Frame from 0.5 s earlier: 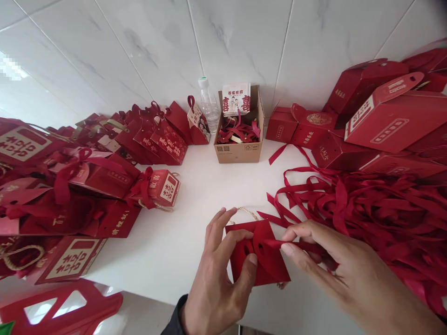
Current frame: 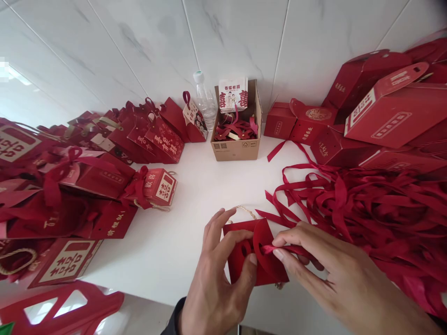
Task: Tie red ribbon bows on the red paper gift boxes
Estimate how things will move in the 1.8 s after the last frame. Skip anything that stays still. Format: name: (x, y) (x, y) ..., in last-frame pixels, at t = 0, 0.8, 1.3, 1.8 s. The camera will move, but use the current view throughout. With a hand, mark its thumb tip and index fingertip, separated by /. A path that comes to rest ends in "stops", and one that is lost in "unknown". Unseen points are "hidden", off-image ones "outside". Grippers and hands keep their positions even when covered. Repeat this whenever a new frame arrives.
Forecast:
red satin ribbon strip: (281, 249) (279, 248) (265, 247) (260, 247)
left hand: (248, 251)/(255, 237) (251, 247)/(259, 253) (241, 248)/(247, 252) (225, 258)/(224, 241)
right hand: (281, 248)/(279, 253) (276, 244)/(272, 247) (260, 240)/(255, 248) (255, 240)/(249, 249)

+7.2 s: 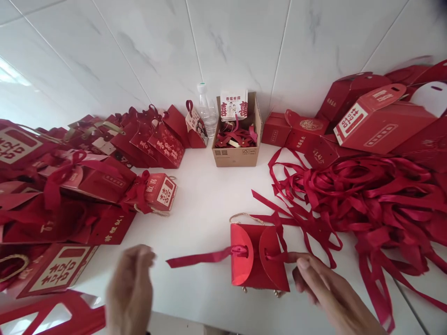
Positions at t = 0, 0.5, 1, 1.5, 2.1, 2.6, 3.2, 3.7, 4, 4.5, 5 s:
small red gift box with rounded flaps and gold cord handle: (258, 258) (258, 258) (260, 258) (259, 261) (262, 272) (261, 263) (264, 267) (263, 262) stops
red satin ribbon strip: (234, 251) (241, 250) (268, 252) (277, 251) (235, 222) (256, 247) (250, 243) (259, 255) (261, 257) (259, 255) (259, 259)
left hand: (157, 242)/(153, 251) (218, 245)/(219, 236) (224, 236)/(220, 253) (226, 234)/(230, 244) (257, 237)/(256, 249) (257, 238)/(269, 242) (243, 241)/(253, 241) (231, 261)/(242, 264) (215, 262)/(222, 269) (254, 283)/(246, 261) (225, 267)/(224, 292)
right hand: (296, 254)/(297, 285) (300, 235)/(297, 242) unknown

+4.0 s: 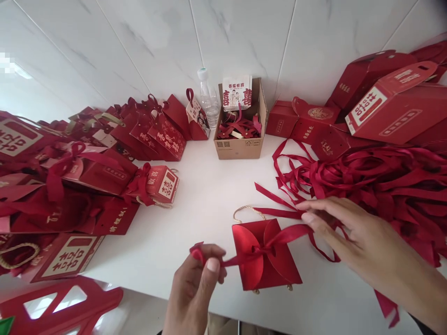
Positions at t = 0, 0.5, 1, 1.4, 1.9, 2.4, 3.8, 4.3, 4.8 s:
small red gift box with rounded flaps and gold cord handle: (265, 255) (264, 255) (263, 255) (264, 257) (262, 260) (262, 261) (262, 263) (264, 264) (264, 266)
red satin ribbon strip: (263, 249) (261, 248) (261, 252) (261, 254) (259, 255) (260, 254) (257, 247) (256, 243) (251, 237)
left hand: (216, 254)/(223, 261) (255, 275)/(247, 254) (226, 259)/(225, 283) (230, 260)/(225, 273) (202, 254)/(212, 246) (233, 243)/(242, 235) (239, 223)/(230, 215) (243, 233)/(243, 217) (253, 244)/(248, 214)
right hand: (304, 217)/(300, 213) (280, 235)/(279, 245) (287, 233)/(287, 243) (284, 238)/(284, 247) (304, 232)/(301, 222) (290, 222)/(303, 247) (280, 226)/(269, 225) (275, 238)/(267, 230) (268, 243)/(260, 241)

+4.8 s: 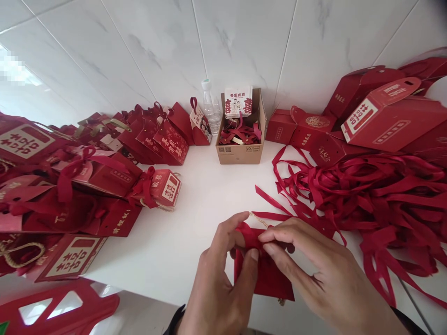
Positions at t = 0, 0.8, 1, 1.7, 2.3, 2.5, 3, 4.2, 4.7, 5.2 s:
small red gift box with rounded flaps and gold cord handle: (264, 267) (263, 267) (263, 266) (262, 262) (263, 263) (264, 259) (265, 263) (270, 274) (269, 271) (267, 271)
red satin ribbon strip: (251, 237) (252, 240) (252, 240) (256, 244) (258, 243) (258, 243) (260, 241) (257, 237) (260, 237) (259, 243)
left hand: (253, 244)/(249, 216) (254, 249)/(255, 226) (251, 249)/(249, 222) (244, 239)/(255, 246) (253, 233)/(259, 243) (254, 235)/(259, 246) (262, 240)/(260, 231) (276, 255)/(277, 274) (263, 240)/(267, 277) (259, 234)/(267, 241)
right hand: (267, 244)/(260, 241) (266, 244)/(260, 250) (266, 246)/(261, 246) (281, 244)/(271, 234) (277, 254)/(269, 261) (281, 261)/(266, 264) (272, 242)/(268, 247) (274, 244)/(254, 246) (270, 239)/(273, 250) (271, 248)/(268, 260)

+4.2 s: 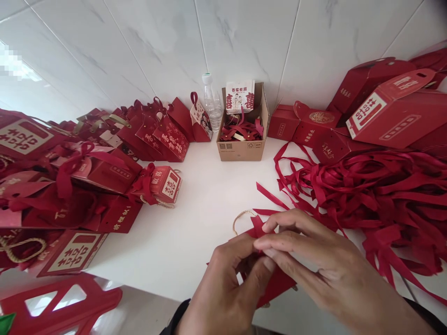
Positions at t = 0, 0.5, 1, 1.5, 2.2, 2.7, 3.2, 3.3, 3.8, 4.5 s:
small red gift box with rounded flaps and gold cord handle: (271, 273) (270, 269) (268, 269) (269, 264) (266, 260) stops
red satin ribbon strip: (258, 234) (261, 235) (260, 241) (259, 249) (261, 246) (256, 245) (260, 248) (261, 247) (262, 251) (261, 251)
left hand: (277, 253)/(278, 272) (264, 238)/(268, 275) (261, 232)/(268, 239) (275, 251)/(270, 247) (246, 247)/(263, 245) (244, 254)/(259, 252) (243, 252)/(257, 252) (243, 254)/(258, 259) (233, 268)/(248, 272) (240, 269)/(252, 272)
right hand: (275, 242)/(255, 244) (272, 237)/(275, 248) (272, 247)/(269, 259) (275, 251)/(263, 247) (270, 246)/(256, 237) (263, 245)/(264, 258) (269, 237)/(275, 251) (274, 238)/(279, 251) (281, 228)/(286, 238) (267, 227)/(269, 232)

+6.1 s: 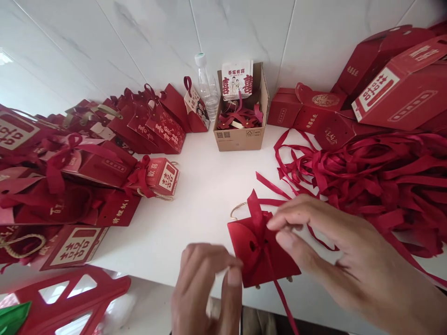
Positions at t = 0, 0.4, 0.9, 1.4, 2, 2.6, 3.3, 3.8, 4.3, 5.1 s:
left hand: (232, 266)/(250, 275) (248, 223)/(255, 229) (236, 218)/(243, 224) (242, 213)/(243, 219) (250, 221)/(256, 227) (236, 217)/(242, 227) (224, 226)/(223, 225) (223, 226)/(221, 237) (214, 223)/(213, 234) (243, 220)/(247, 226)
right hand: (280, 232)/(275, 234) (282, 257)/(281, 272) (277, 242)/(277, 252) (287, 256)/(286, 269) (278, 259)/(273, 269) (290, 252)/(285, 255) (296, 241)/(288, 235) (288, 244)/(295, 258) (302, 243)/(307, 250) (283, 261)/(276, 262)

